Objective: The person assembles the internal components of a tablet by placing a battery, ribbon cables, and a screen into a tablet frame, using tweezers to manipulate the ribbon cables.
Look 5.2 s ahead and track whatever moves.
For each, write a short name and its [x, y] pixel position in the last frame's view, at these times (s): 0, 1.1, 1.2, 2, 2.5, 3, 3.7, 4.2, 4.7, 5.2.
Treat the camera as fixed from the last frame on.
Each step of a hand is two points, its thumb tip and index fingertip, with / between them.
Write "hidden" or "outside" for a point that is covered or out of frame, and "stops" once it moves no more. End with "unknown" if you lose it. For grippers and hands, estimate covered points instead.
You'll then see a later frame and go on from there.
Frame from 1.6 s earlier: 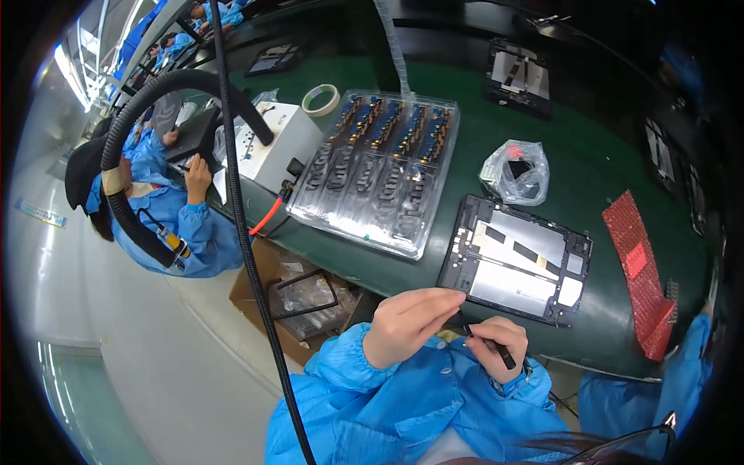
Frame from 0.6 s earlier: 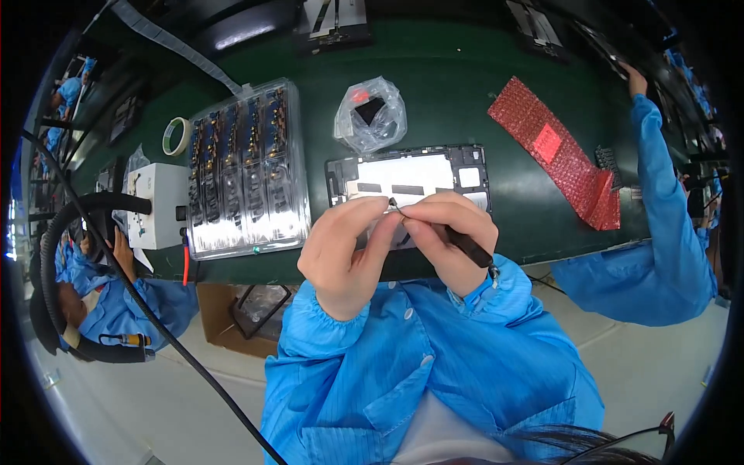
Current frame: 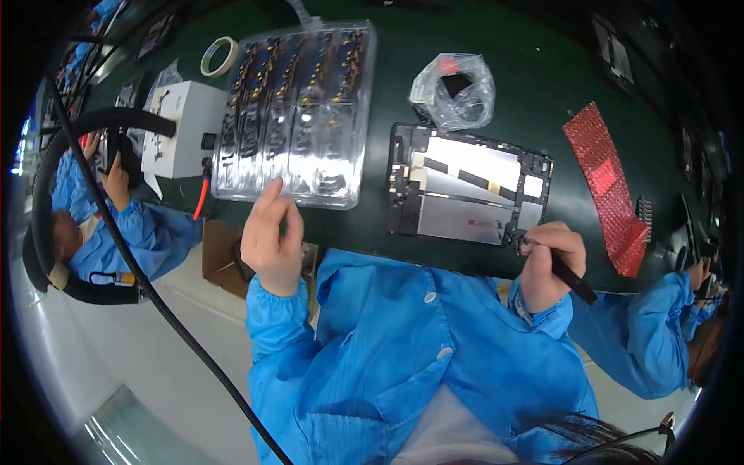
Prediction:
tablet screen assembly with black frame and silver back: [468, 189] [468, 189] [468, 189] [468, 189] [468, 189] [468, 189] [461, 202] [600, 250] [544, 192] [478, 212]
black tweezers: [565, 273] [477, 181] [479, 181] [559, 187] [537, 188] [546, 180] [480, 187] [492, 187] [505, 188] [519, 188]
thin black ribbon cable with small circuit board: [515, 238] [489, 142] [492, 142] [536, 166] [532, 163] [530, 165] hidden hidden hidden hidden
left hand: [290, 202]/[289, 194] [455, 164]/[481, 130] [460, 164]/[484, 129] [454, 177]/[482, 152] [466, 180]/[481, 163] [479, 185]/[491, 167] [441, 255]/[458, 252] [524, 287]/[562, 245] [520, 250]/[574, 244] [476, 270]/[478, 253]
right hand: [531, 240]/[534, 239] [492, 168]/[489, 153] [492, 168]/[490, 153] [545, 181]/[549, 165] [538, 177]/[543, 162] [551, 172]/[557, 155] [498, 176]/[485, 158] [582, 160]/[581, 122] [587, 131]/[570, 91] [528, 185]/[508, 154]

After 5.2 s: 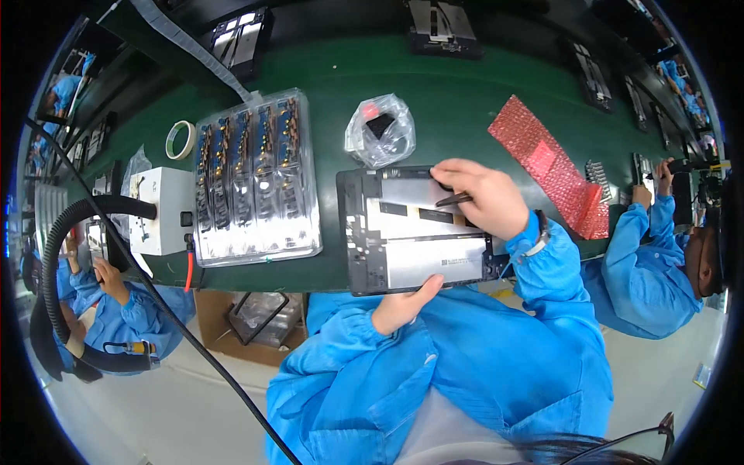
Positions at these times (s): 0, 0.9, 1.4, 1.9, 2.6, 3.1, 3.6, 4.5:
tablet screen assembly with black frame and silver back: [421, 230] [438, 227] [351, 13] [309, 35] [234, 52] stops
tablet screen assembly with black frame and silver back: [238, 42] [238, 42] [238, 42] [228, 47] [121, 67] [89, 201] [361, 259] [405, 228]
black tweezers: [455, 199] hidden hidden hidden [553, 108] [510, 197] [505, 187] [497, 172]
left hand: [438, 279]/[437, 265] [374, 284]/[348, 251] [167, 126]/[173, 118] [198, 89]/[204, 85] [155, 63]/[138, 78] [157, 204]/[128, 214] [304, 318]/[291, 282] [403, 196]/[388, 159]
right hand: [462, 194]/[436, 173] [511, 250]/[518, 225] [426, 5]/[434, 6] [341, 35]/[349, 27] [516, 116]/[505, 94] [474, 213]/[453, 187] [493, 231]/[486, 188] [452, 152]/[441, 148]

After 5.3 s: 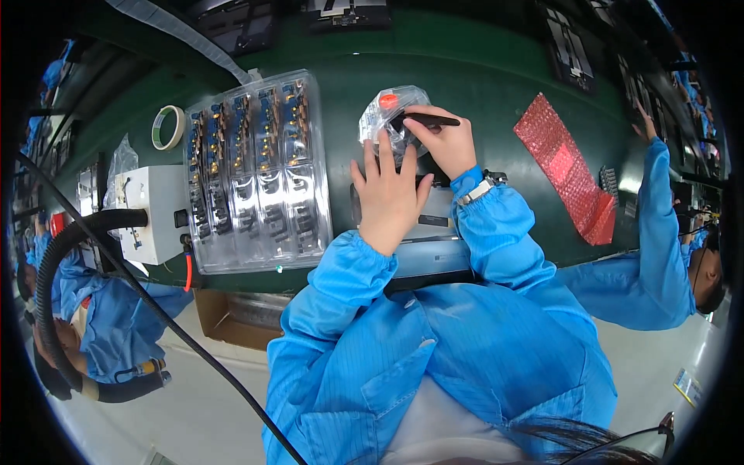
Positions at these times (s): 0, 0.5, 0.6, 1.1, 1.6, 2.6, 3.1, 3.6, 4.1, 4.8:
black tweezers: [430, 119] [426, 117] [426, 118] [467, 281] [246, 298] [189, 332] [188, 337] [265, 313] [502, 196] [460, 195]
tiny black component: hidden hidden [393, 121] [407, 223] [218, 330] [183, 344] [184, 347] [284, 291] [463, 187] [434, 176]
left hand: [424, 177]/[410, 147] [419, 174]/[409, 142] [420, 173]/[409, 143] [343, 193]/[370, 144] [199, 315]/[185, 281] [182, 350]/[171, 334] [188, 345]/[180, 328] [220, 329]/[216, 310] [426, 229]/[427, 201] [425, 202]/[427, 173]
right hand: [409, 123]/[409, 112] [406, 122]/[404, 111] [407, 123]/[405, 111] [440, 256]/[434, 246] [237, 319]/[226, 308] [185, 323]/[186, 327] [188, 326]/[187, 332] [253, 316]/[244, 319] [480, 196]/[478, 184] [450, 189]/[446, 177]

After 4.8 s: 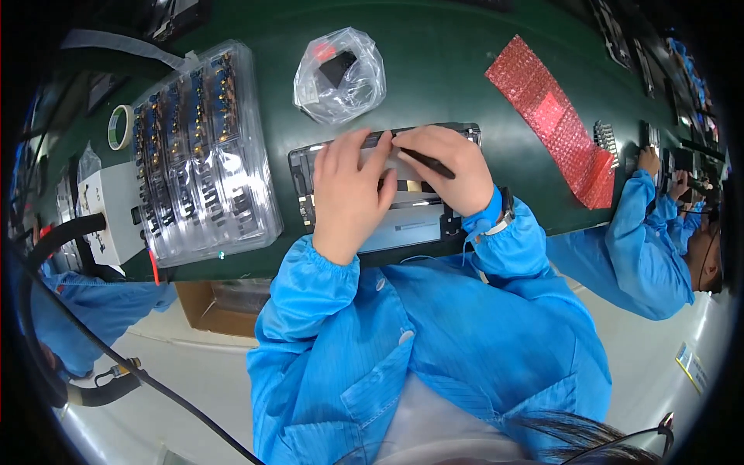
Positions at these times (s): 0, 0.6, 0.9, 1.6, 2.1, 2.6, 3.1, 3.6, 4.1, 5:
black tweezers: [425, 160] [442, 147] [441, 148] [480, 157] [448, 141] [447, 149] [516, 155] [546, 217] [512, 275] [557, 158]
left hand: [383, 171]/[382, 136] [373, 163]/[369, 138] [371, 161]/[370, 138] [327, 253]/[324, 227] [325, 239]/[327, 219] [324, 241]/[328, 221] [283, 266]/[285, 252] [142, 133]/[138, 121] [125, 140]/[123, 129] [135, 175]/[128, 167]
right hand: [413, 154]/[406, 139] [413, 150]/[410, 135] [412, 151]/[408, 135] [451, 158]/[446, 140] [419, 142]/[417, 128] [419, 150]/[413, 134] [486, 151]/[472, 147] [519, 204]/[515, 201] [495, 260]/[494, 254] [527, 144]/[524, 137]

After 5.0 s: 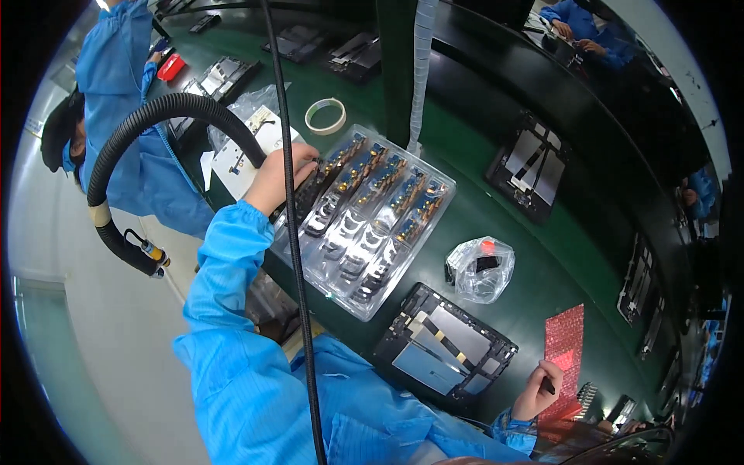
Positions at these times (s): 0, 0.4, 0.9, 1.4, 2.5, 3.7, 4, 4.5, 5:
black tweezers: [548, 385] [505, 444] [428, 413] [413, 414] [416, 406] [433, 422] [441, 429] [500, 360] [456, 342]
thin black ribbon cable with small circuit board: [316, 165] [293, 204] [400, 411] [420, 381] [406, 376] [408, 388] [415, 390] [493, 341] [473, 320]
left hand: [311, 169]/[314, 159] [289, 206]/[282, 194] [380, 416]/[387, 425] [400, 389]/[407, 390] [330, 341]/[333, 329] [380, 344]/[384, 345] [320, 281]/[322, 278] [343, 313]/[355, 307] [458, 309]/[482, 303]
right hand: [537, 368]/[538, 364] [505, 418]/[506, 415] [403, 403]/[396, 391] [404, 393]/[410, 385] [398, 392]/[398, 387] [413, 392]/[420, 390] [419, 398]/[426, 396] [500, 355]/[504, 348] [473, 335]/[475, 326]

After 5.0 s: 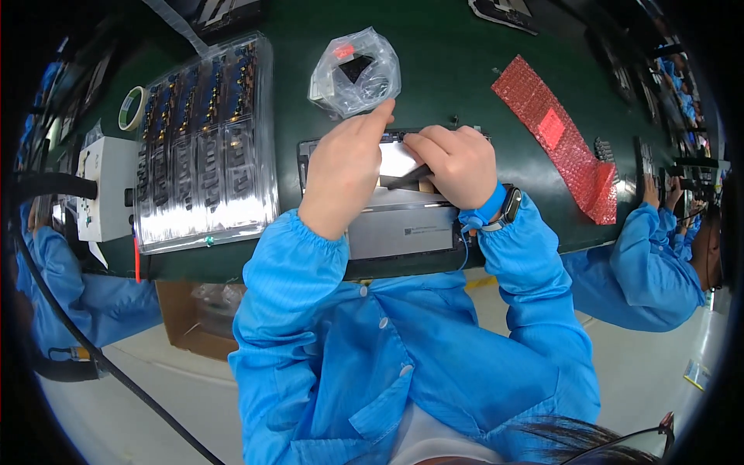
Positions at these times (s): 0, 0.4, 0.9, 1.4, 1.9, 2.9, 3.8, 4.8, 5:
tablet screen assembly with black frame and silver back: [395, 198] [395, 198] [395, 198] [395, 198] [395, 198] [395, 198] [389, 197] [580, 229] [540, 210]
black tweezers: [408, 178] [406, 177] [494, 99] [463, 95] [512, 145] [497, 149] [416, 162] hidden hidden
thin black ribbon cable with small circuit board: [401, 135] [405, 133] [446, 137] [439, 132] [465, 144] [468, 144] hidden hidden hidden
left hand: [372, 137]/[392, 106] [374, 141]/[391, 92] [389, 160]/[413, 116] [388, 169]/[413, 119] [387, 185]/[403, 147] [402, 179]/[404, 171] [384, 275]/[403, 255] [507, 272]/[554, 260] [511, 285]/[556, 283]
right hand: [422, 155]/[413, 141] [419, 155]/[413, 142] [474, 100]/[479, 93] [449, 102]/[450, 97] [480, 146]/[482, 137] [476, 151]/[472, 132] [433, 154]/[413, 133] [573, 168]/[605, 113] [564, 165]/[593, 112]

